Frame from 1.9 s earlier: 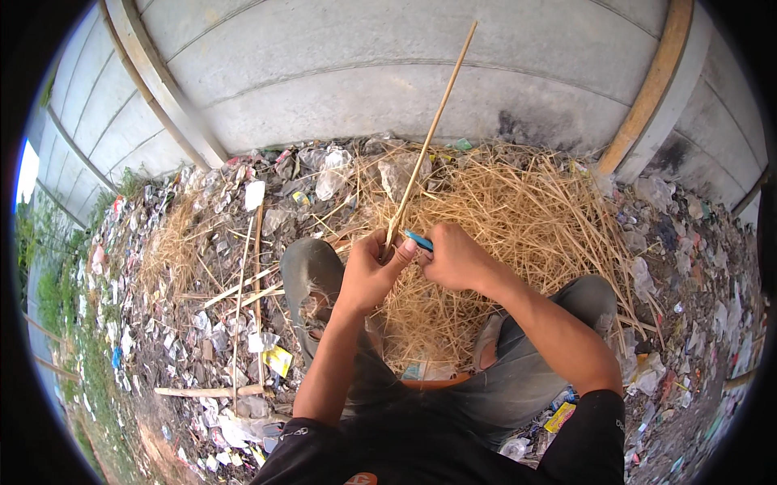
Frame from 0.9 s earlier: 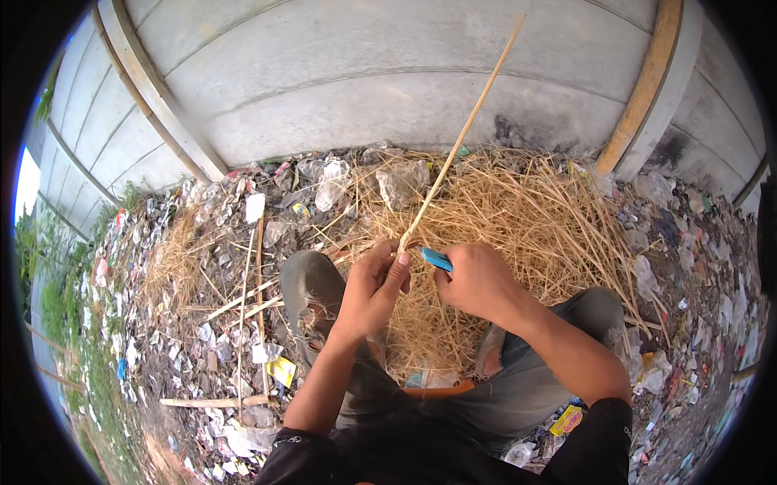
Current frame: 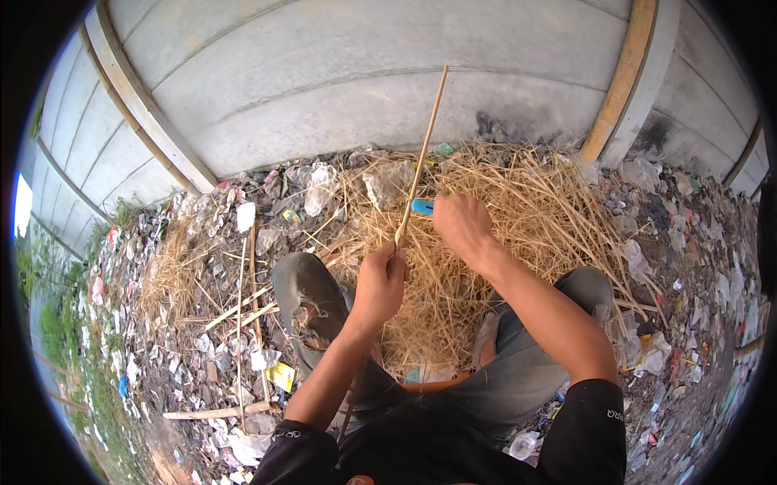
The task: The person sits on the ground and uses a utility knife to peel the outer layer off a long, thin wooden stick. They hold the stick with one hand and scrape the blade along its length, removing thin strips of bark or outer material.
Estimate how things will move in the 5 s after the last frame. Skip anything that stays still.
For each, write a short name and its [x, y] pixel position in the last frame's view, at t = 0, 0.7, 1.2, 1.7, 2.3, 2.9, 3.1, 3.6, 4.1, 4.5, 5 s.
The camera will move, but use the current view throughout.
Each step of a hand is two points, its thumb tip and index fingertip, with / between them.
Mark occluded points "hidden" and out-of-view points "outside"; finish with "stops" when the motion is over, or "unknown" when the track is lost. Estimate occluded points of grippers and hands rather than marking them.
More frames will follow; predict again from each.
long thin wooden stick: [406, 218] [412, 202] [413, 201] [397, 203] [435, 237] [362, 225] [373, 198] [402, 202] [407, 199] [433, 233] [428, 263]
blue utility knife: [425, 207] [450, 140] [450, 206] [412, 212] [502, 132] [550, 154] [485, 150] [475, 174] [424, 215] [519, 125] [597, 115]
left hand: [409, 262]/[411, 272] [401, 236]/[416, 223] [409, 227]/[419, 213] [395, 228]/[407, 223] [418, 276]/[431, 264] [353, 283]/[356, 257] [386, 224]/[387, 209] [413, 232]/[405, 248] [405, 226]/[409, 209] [419, 268]/[426, 246] [370, 348]/[372, 319]
right hand: [459, 197]/[463, 205] [420, 144]/[433, 162] [444, 212]/[461, 219] [434, 205]/[440, 214] [517, 141]/[516, 148] [547, 163]/[560, 168] [480, 158]/[494, 165] [465, 184]/[488, 181] [412, 220]/[441, 226] [506, 127]/[525, 154] [587, 111]/[584, 134]

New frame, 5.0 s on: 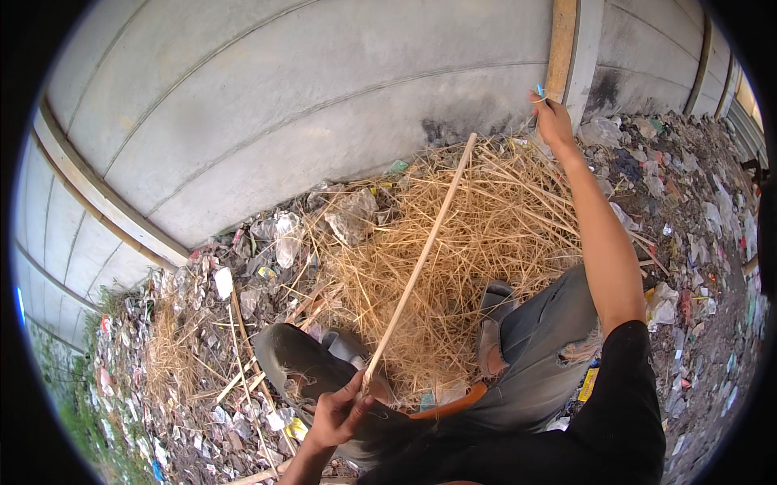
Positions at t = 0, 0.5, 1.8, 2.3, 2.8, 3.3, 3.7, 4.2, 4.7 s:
long thin wooden stick: [403, 301] [406, 283] [352, 271] [352, 268] [355, 306] [364, 301] [359, 281] [354, 285] [349, 288]
blue utility knife: [540, 93] [495, 121] [396, 251] [371, 247] [488, 105] [432, 161] [381, 257] [377, 308] [369, 260]
left hand: [369, 398]/[364, 369] [377, 388]/[366, 357] [363, 337]/[362, 313] [366, 325]/[348, 299] [349, 384]/[334, 356] [353, 377]/[339, 349] [359, 356]/[350, 332] [356, 338]/[354, 323] [362, 331]/[350, 319]
right hand: [529, 93]/[532, 117] [469, 103]/[442, 122] [379, 278]/[417, 261] [363, 260]/[397, 251] [485, 90]/[497, 128] [396, 181]/[408, 196] [358, 285]/[373, 288] [396, 311]/[402, 307] [392, 254]/[401, 258]

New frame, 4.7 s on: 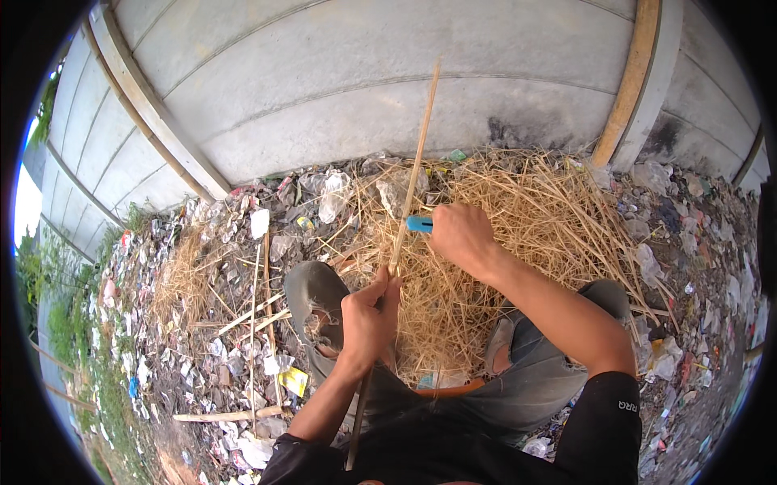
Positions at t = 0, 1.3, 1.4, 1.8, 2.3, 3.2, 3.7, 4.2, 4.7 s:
long thin wooden stick: [399, 242] [442, 272] [466, 294] [332, 243] [387, 224] [400, 207] [439, 270] [414, 237] [403, 245]
blue utility knife: [421, 224] [521, 131] [561, 126] [508, 131] [422, 219] [424, 214] [546, 119] [529, 113] [493, 137]
left hand: [400, 285]/[391, 272] [406, 347]/[401, 333] [403, 370]/[403, 351] [339, 294]/[345, 283] [408, 241]/[403, 257] [392, 237]/[399, 233] [398, 330]/[409, 328] [376, 296]/[389, 291] [365, 302]/[381, 301]
right hand: [445, 224]/[451, 230] [530, 147]/[535, 150] [560, 144]/[564, 148] [524, 145]/[523, 145] [450, 217]/[448, 214] [446, 221]/[448, 221] [548, 135]/[552, 140] [516, 113]/[526, 132] [492, 141]/[503, 176]

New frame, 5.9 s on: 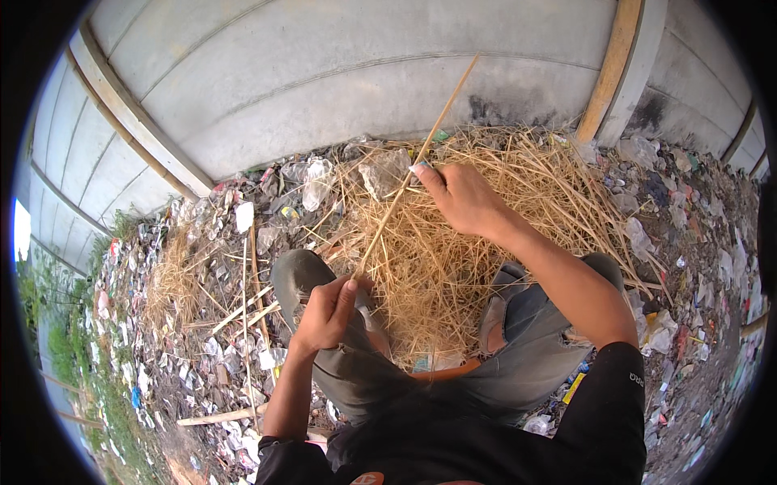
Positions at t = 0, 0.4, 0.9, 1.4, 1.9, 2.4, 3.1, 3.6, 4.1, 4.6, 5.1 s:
long thin wooden stick: [381, 227] [381, 225] [388, 224] [386, 222] [390, 217] [409, 211] [403, 219] [398, 192] [393, 200] [400, 194] [398, 194]
blue utility knife: [421, 167] [422, 156] [405, 205] [386, 237] [415, 211] [445, 166] [482, 111] [408, 215] [414, 177] [405, 213] [401, 216]
left hand: [354, 281]/[369, 284] [358, 271]/[374, 273] [374, 258]/[388, 263] [369, 259]/[385, 264] [377, 262]/[375, 256] [383, 268]/[378, 267] [363, 295]/[358, 287] [375, 247]/[370, 257] [376, 248]/[368, 263] [380, 247]/[374, 253] [379, 250]/[373, 253]
right hand: [422, 166]/[448, 203] [412, 172]/[437, 213] [400, 205]/[426, 229] [381, 237]/[416, 261] [389, 227]/[413, 238] [456, 133]/[468, 172] [483, 114]/[502, 161] [404, 199]/[423, 218] [412, 181]/[429, 209] [398, 215]/[420, 235] [395, 217]/[424, 241]

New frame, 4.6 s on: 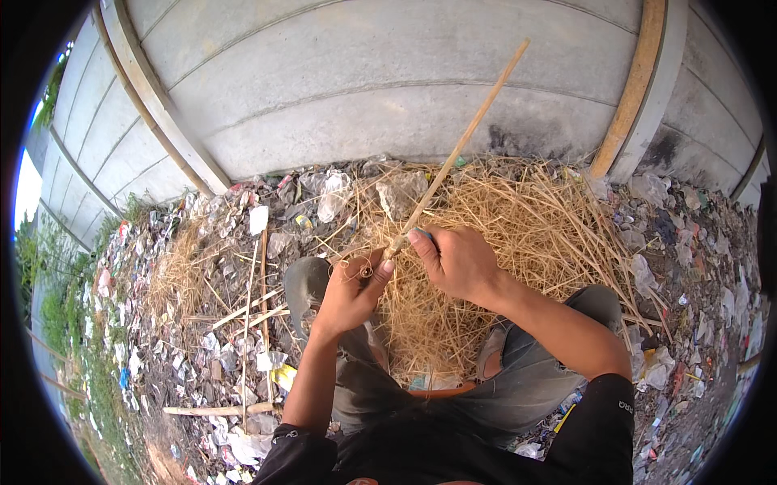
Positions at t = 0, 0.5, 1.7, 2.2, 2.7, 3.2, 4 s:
long thin wooden stick: [415, 216] [414, 216] [418, 226] [418, 228] [327, 193] [418, 230] [415, 223]
blue utility knife: [419, 234] [415, 236] [422, 264] [441, 236] [426, 308] [421, 265] [440, 252]
left hand: [392, 264]/[386, 269] [391, 266]/[384, 269] [393, 272]/[384, 284] [404, 273]/[395, 254] [326, 221]/[329, 218] [388, 271]/[386, 259] [383, 276]/[377, 252]
right hand: [413, 235]/[430, 256] [409, 237]/[434, 262] [413, 245]/[439, 278] [407, 248]/[421, 259] [409, 288]/[428, 295] [404, 274]/[413, 261] [417, 283]/[444, 267]

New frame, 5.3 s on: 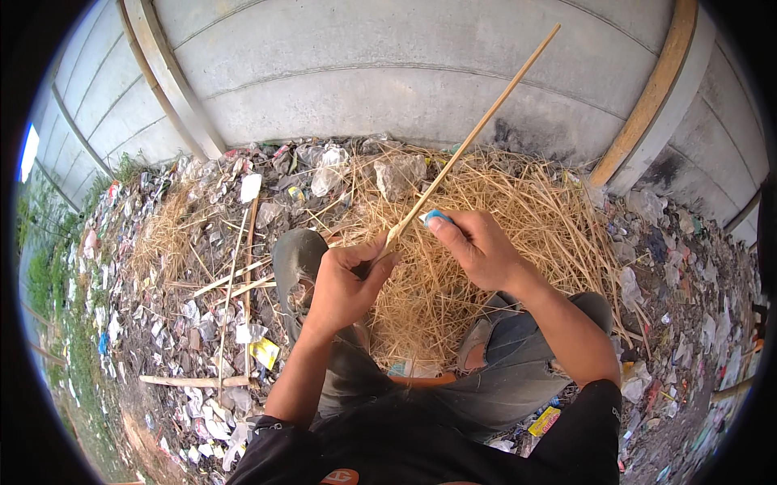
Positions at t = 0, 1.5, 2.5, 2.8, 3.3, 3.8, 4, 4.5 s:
long thin wooden stick: [416, 209] [427, 229] [399, 219] [402, 253] [374, 230] [396, 225] [393, 230] [408, 275]
blue utility knife: [437, 219] [481, 200] [406, 246] [502, 146] [432, 211] [398, 264] [414, 229] [544, 143]
left hand: [392, 257]/[385, 249] [401, 306]/[404, 271] [383, 270]/[379, 250] [366, 314]/[369, 293] [355, 285]/[352, 263] [380, 277]/[377, 254] [376, 284]/[374, 260] [333, 358]/[344, 336]
right hand: [432, 222]/[446, 248] [454, 185]/[458, 200] [399, 253]/[423, 255] [495, 148]/[503, 178] [421, 219]/[448, 236] [390, 272]/[415, 272] [402, 238]/[429, 246] [542, 142]/[545, 169]

